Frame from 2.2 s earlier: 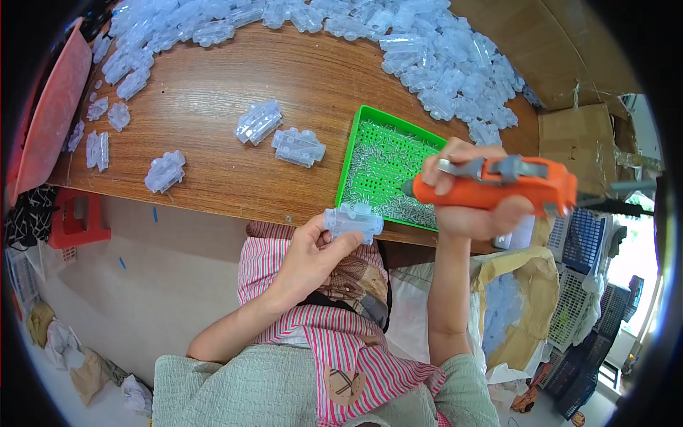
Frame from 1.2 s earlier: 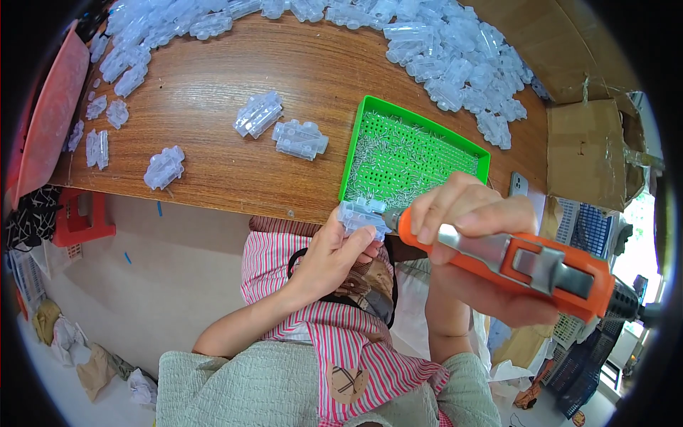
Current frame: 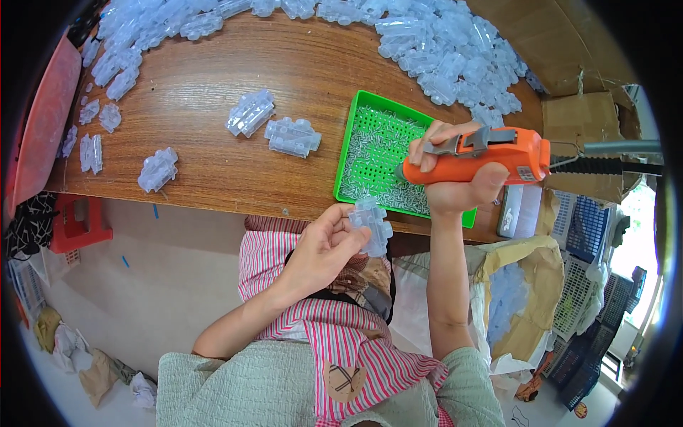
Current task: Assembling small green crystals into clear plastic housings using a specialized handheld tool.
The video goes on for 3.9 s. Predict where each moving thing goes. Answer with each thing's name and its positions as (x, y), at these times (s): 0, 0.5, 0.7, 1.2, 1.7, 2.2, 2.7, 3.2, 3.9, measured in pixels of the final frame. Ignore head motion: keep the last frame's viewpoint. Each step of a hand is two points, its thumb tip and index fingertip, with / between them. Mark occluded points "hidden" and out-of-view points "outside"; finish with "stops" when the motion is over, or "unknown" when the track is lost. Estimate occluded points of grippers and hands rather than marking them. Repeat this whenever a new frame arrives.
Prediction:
orange electric screwdriver: (478, 158) (512, 201) (511, 255) (482, 259) (532, 197) (504, 170) (484, 160) (527, 224) (496, 258)
clear plastic housing: (370, 225) (372, 220) (370, 221) (370, 220) (277, 157) (196, 112) stops
clear plastic housing: (157, 170) (157, 170) (157, 170) (157, 170) (157, 170) (163, 166) (316, 225) (365, 221) (363, 222)
left hand: (365, 231)/(364, 213) (367, 226)/(364, 215) (367, 225)/(364, 214) (369, 224)/(364, 215) (273, 169)/(253, 146) (169, 176)/(150, 135) (297, 202)/(326, 203) (373, 230)/(376, 218) (375, 228)/(379, 218)
right hand: (507, 178)/(432, 136) (566, 247)/(481, 160) (560, 334)/(483, 220) (488, 344)/(402, 212) (592, 241)/(512, 158) (538, 194)/(459, 134) (513, 177)/(438, 137) (582, 284)/(514, 180) (556, 301)/(471, 196)

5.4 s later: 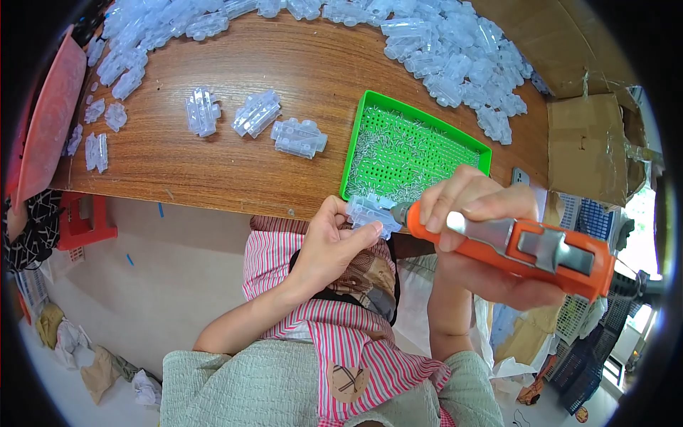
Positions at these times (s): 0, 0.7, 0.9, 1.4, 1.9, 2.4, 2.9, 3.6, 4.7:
orange electric screwdriver: (510, 248) (515, 239) (498, 185) (479, 175) (523, 245) (500, 237) (519, 214) (473, 18) (473, 18)
clear plastic housing: (203, 111) (203, 111) (203, 111) (203, 111) (203, 111) (203, 111) (203, 111) (210, 81) hidden
clear plastic housing: (372, 216) (371, 216) (357, 217) (358, 211) (359, 212) (364, 207) (358, 210) (227, 106) hidden
left hand: (374, 223)/(357, 211) (372, 226)/(356, 214) (365, 226)/(349, 208) (366, 220)/(351, 207) (369, 219)/(351, 207) (375, 216)/(356, 202) (369, 221)/(347, 204) (268, 126)/(241, 81) (216, 104)/(203, 80)
right hand: (562, 323)/(484, 212) (576, 301)/(492, 198) (543, 237)/(459, 157) (508, 202)/(429, 146) (573, 320)/(512, 207) (538, 295)/(457, 199) (569, 281)/(472, 180) (303, 167)/(322, 126) (547, 340)/(548, 340)

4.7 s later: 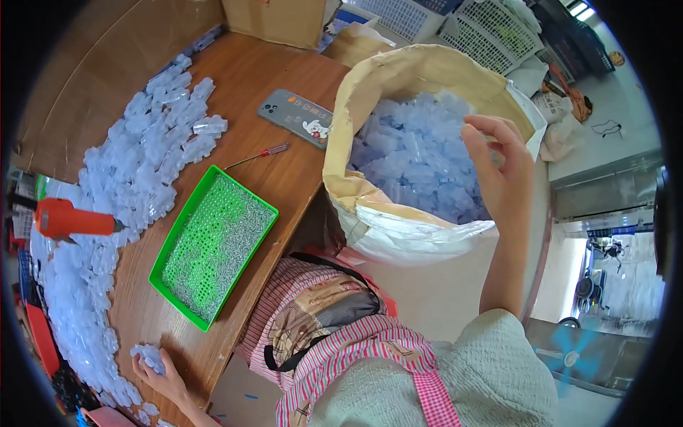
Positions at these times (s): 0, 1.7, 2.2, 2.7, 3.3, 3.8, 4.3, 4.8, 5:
left hand: (156, 354)/(141, 354) (429, 278)/(444, 265) (449, 296)/(453, 259) (432, 312)/(456, 256) (425, 315)/(453, 264) (417, 290)/(419, 234) unknown
right hand: (480, 136)/(488, 127) outside unknown

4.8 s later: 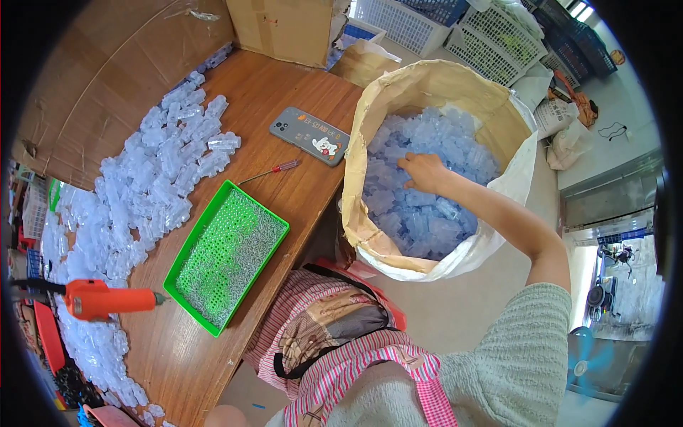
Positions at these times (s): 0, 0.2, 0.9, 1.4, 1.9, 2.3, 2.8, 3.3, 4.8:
green tray of screws: (226, 256) (226, 256) (226, 256) (226, 256) (226, 256) (226, 256) (226, 256) (226, 256) (234, 269)
clear plastic housing: hidden hidden (354, 245) (353, 251) (357, 258) (354, 243) (352, 248) hidden hidden
right hand: (408, 185)/(406, 170) (415, 178)/(417, 168) (395, 251)/(375, 221) (382, 271)/(366, 218) (370, 283)/(372, 224) (368, 260)/(363, 221) (364, 248)/(365, 237) (483, 144)/(470, 157) (231, 296)/(211, 285)

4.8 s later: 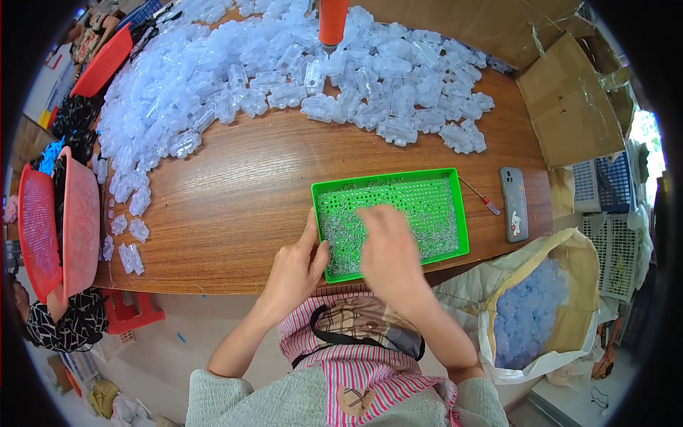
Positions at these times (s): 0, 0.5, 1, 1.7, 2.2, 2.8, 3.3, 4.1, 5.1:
orange electric screwdriver: (333, 18) (333, 18) (333, 18) (333, 18) (333, 18) (396, 123) (437, 158) (444, 181) (445, 174)
left hand: (324, 247)/(309, 206) (325, 250)/(309, 210) (324, 250)/(309, 211) (256, 144)/(250, 137) (202, 82)/(181, 84) (143, 104)/(125, 106) (192, 112)/(171, 111) (178, 126)/(152, 129) (281, 251)/(273, 214)
right hand: (369, 240)/(365, 215) (372, 247)/(372, 221) (366, 249)/(375, 224) (421, 191)/(429, 170) (427, 187)/(435, 163) (385, 158)/(446, 90) (413, 139)/(429, 105) (444, 162)/(441, 134) (439, 163)/(419, 164)

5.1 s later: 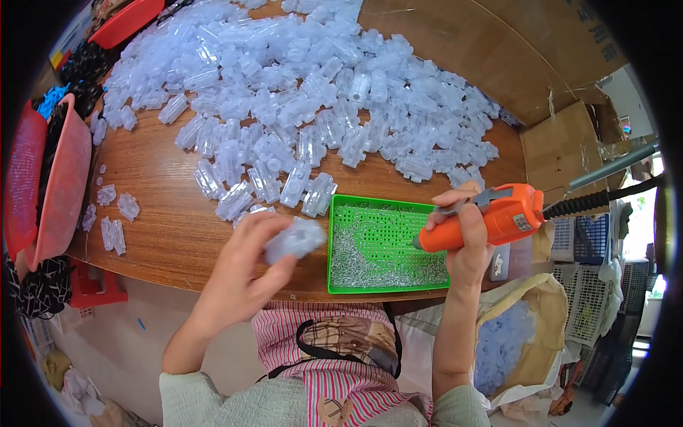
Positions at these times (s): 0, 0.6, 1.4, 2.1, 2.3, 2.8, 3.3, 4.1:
orange electric screwdriver: (483, 220) (451, 225) (414, 223) (404, 207) (385, 208) (407, 228) (387, 226) (369, 225)
clear plastic housing: (295, 241) (370, 204) (368, 203) (370, 205) (367, 204) (372, 204) stops
left hand: (293, 260)/(289, 222) (366, 203)/(363, 189) (361, 218)/(360, 191) stops
right hand: (464, 205)/(441, 202) (448, 228)/(415, 208) (446, 235)/(411, 208) (485, 230)/(416, 176) (463, 238)/(402, 182) (497, 255)/(444, 206) (454, 244)/(416, 218) (465, 266)/(409, 205)

